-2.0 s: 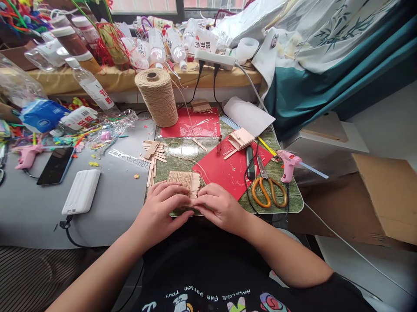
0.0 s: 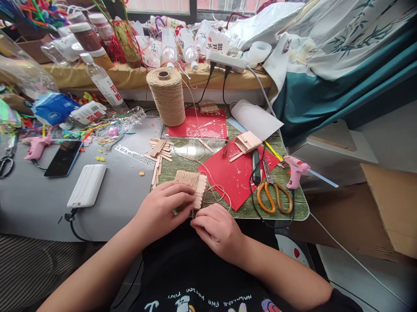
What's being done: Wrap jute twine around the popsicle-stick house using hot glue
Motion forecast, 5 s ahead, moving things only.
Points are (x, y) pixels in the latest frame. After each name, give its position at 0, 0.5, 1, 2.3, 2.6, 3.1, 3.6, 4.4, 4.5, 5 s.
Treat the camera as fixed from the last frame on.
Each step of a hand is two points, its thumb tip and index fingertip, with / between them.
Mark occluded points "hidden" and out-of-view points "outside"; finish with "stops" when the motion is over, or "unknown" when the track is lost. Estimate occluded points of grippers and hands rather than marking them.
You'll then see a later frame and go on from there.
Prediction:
loose strand of jute twine: (214, 191) (207, 185) (204, 175) (203, 171) stops
left hand: (190, 205)/(195, 203) (190, 204)/(195, 203) (189, 204)/(196, 203) (186, 208)/(197, 202) (185, 206)/(197, 200) (182, 211)/(195, 208) (184, 210)/(185, 212) (166, 192)/(169, 199) (175, 200)/(182, 200) (160, 192)/(164, 201)
right hand: (195, 225)/(191, 226) (207, 204)/(200, 204) (201, 199)/(191, 201) (194, 204)/(196, 205) stops

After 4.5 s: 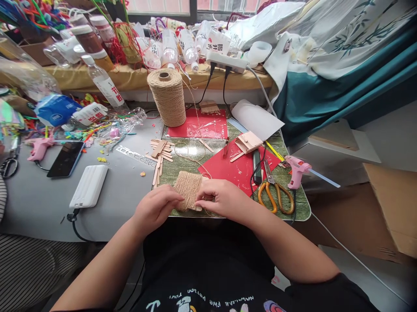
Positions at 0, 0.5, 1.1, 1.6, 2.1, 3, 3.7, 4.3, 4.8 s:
pink hot glue gun: (297, 168) (297, 168) (297, 168) (297, 168) (297, 168) (297, 168) (300, 167) (325, 170) (230, 194)
loose strand of jute twine: (205, 171) (204, 170) (204, 170) (204, 171) (206, 189) (213, 194) (216, 201) stops
left hand: (176, 200)/(183, 200) (161, 193)/(165, 201) (186, 214)/(194, 209) (189, 217)/(199, 211) (190, 215)/(191, 211) (190, 212)/(197, 208) (190, 211)/(200, 207) (189, 211)/(197, 209) (190, 212)/(197, 209)
right hand: (197, 204)/(198, 206) (197, 204)/(198, 206) (197, 204)/(199, 206) (200, 199)/(199, 202) (199, 199)/(199, 200) (209, 182)/(210, 184) (299, 176)/(314, 174) (303, 175)/(301, 172) (227, 203)/(222, 200)

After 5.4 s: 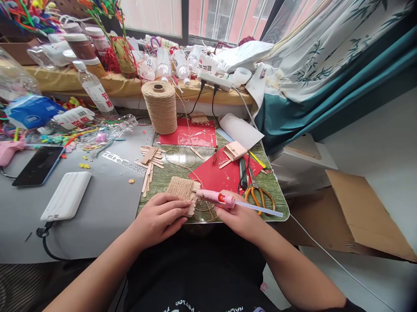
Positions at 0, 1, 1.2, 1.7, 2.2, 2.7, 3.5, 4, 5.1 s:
pink hot glue gun: (217, 198) (217, 200) (217, 200) (229, 194) (283, 169) (278, 169) stops
loose strand of jute twine: (205, 209) (205, 209) (205, 209) (205, 209) (205, 209) (205, 209) (206, 200) stops

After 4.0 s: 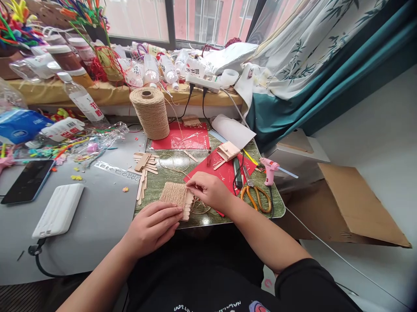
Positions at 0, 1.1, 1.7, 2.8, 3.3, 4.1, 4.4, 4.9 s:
twine-wrapped popsicle-stick house: (176, 198) (177, 197) (177, 197) (179, 202) (177, 208) (167, 205) (168, 204) (174, 201)
loose strand of jute twine: (199, 203) (200, 201) (201, 200) (199, 201) (192, 204) (193, 211) (202, 218) (201, 207)
left hand: (174, 222)/(183, 217) (177, 220)/(187, 214) (177, 219)/(187, 213) (176, 219)/(184, 183) (170, 221)/(173, 184) (161, 212)/(166, 183) (156, 202)/(156, 174) (177, 216)/(165, 183)
right hand: (189, 188)/(187, 189) (189, 183)/(186, 184) (187, 183)/(186, 183) (190, 188)/(188, 188) (195, 195)/(189, 193) (208, 209)/(194, 202) (207, 209)/(194, 203) (201, 213)/(193, 210)

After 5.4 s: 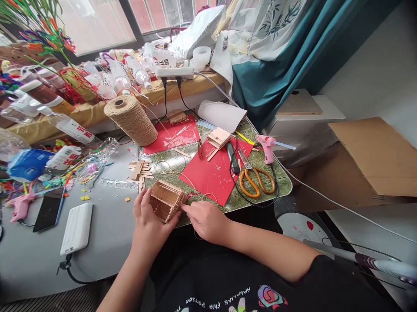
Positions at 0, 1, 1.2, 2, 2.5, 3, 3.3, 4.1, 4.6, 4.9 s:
twine-wrapped popsicle-stick house: (166, 201) (175, 208) (174, 211) (178, 214) (177, 215) (175, 216) stops
pink hot glue gun: (266, 145) (266, 145) (266, 145) (266, 145) (267, 144) (258, 160) (250, 173) (207, 202) stops
loose strand of jute twine: (194, 198) (198, 202) (197, 204) (201, 214) (208, 212) stops
left hand: (179, 213)/(151, 189) (186, 213)/(185, 191) (182, 210)/(180, 193) (179, 203)/(184, 205) (177, 202)/(183, 203) stops
right hand: (190, 216)/(180, 208) (194, 216)/(184, 207) (194, 220)/(184, 209) (200, 219)/(192, 210) (270, 154)/(285, 149) unknown

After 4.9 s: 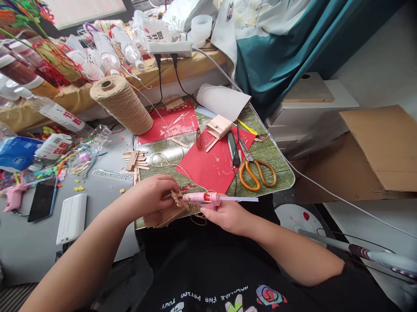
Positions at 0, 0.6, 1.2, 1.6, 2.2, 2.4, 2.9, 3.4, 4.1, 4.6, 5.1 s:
pink hot glue gun: (203, 199) (207, 203) (216, 202) (284, 139) (271, 136) (270, 140) stops
loose strand of jute twine: (197, 215) (197, 215) (197, 215) (197, 215) (197, 215) (197, 215) (193, 197) (192, 197) (182, 200) (175, 218) (175, 218)
right hand: (201, 211)/(185, 198) (205, 214)/(184, 201) (214, 212)/(198, 199) (275, 147)/(275, 143) (267, 143)/(270, 137) (268, 168)/(271, 163) (191, 206)/(180, 200) (189, 214)/(178, 206) (189, 219)/(179, 212) (181, 226)/(182, 211) (178, 220)/(178, 199)

